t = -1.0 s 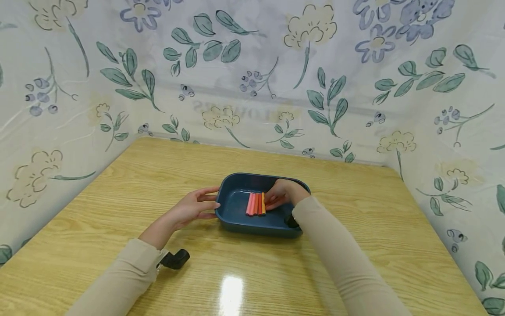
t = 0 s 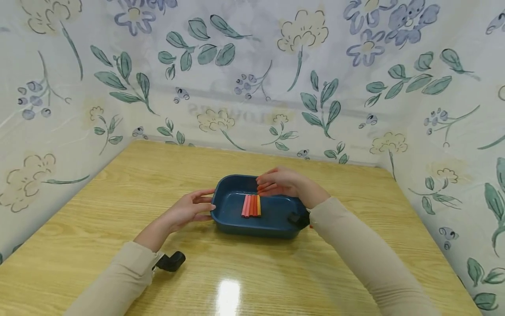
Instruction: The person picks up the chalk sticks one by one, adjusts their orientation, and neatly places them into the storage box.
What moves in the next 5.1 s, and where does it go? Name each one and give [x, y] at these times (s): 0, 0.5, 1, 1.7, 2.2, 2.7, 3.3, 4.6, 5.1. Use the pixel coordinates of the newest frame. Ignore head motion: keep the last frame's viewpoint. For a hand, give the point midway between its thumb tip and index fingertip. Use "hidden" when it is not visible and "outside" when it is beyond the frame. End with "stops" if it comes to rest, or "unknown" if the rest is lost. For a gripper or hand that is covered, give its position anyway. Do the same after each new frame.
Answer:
yellow chalk stick: hidden [320, 218] [320, 218] [319, 216] [322, 218] [320, 201] [304, 187] [261, 199] [259, 204]
right hand: [245, 181] [274, 185] [303, 195] [306, 212] [307, 210] [306, 193] [289, 181] [247, 196] [247, 193]

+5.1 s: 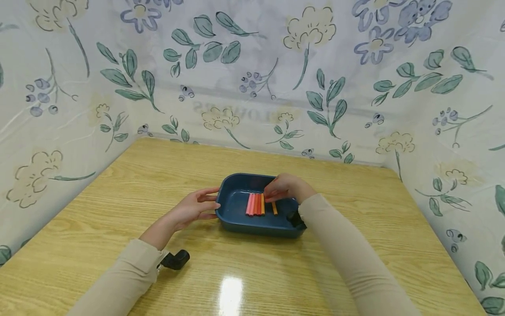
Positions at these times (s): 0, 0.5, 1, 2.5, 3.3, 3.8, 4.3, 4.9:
orange chalk stick: [321, 218] [321, 218] [321, 218] [320, 218] [324, 204] [312, 185] [287, 179] [268, 187]
right hand: [251, 192] [261, 176] [287, 182] [306, 211] [309, 197] [298, 181] [273, 174] [253, 186]

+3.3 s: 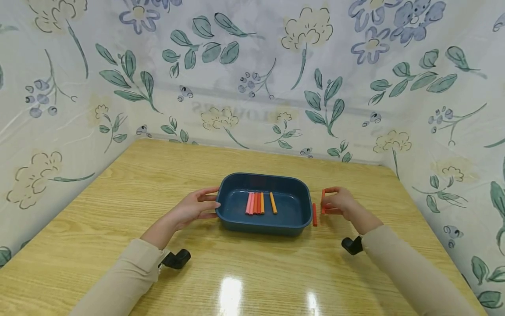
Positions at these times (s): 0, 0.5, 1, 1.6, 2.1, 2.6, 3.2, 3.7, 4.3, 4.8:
orange chalk stick: [323, 202] [311, 183] [286, 178] [267, 186] [265, 201] [270, 203] stops
right hand: [308, 195] [297, 179] [272, 173] [253, 185] [252, 196] [266, 171] [298, 180] [305, 199] [299, 210] [300, 208]

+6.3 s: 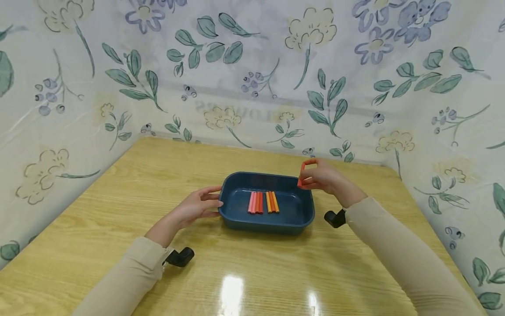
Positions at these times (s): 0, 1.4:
red chalk stick: [301, 175] [279, 201]
right hand: [288, 170] [266, 197]

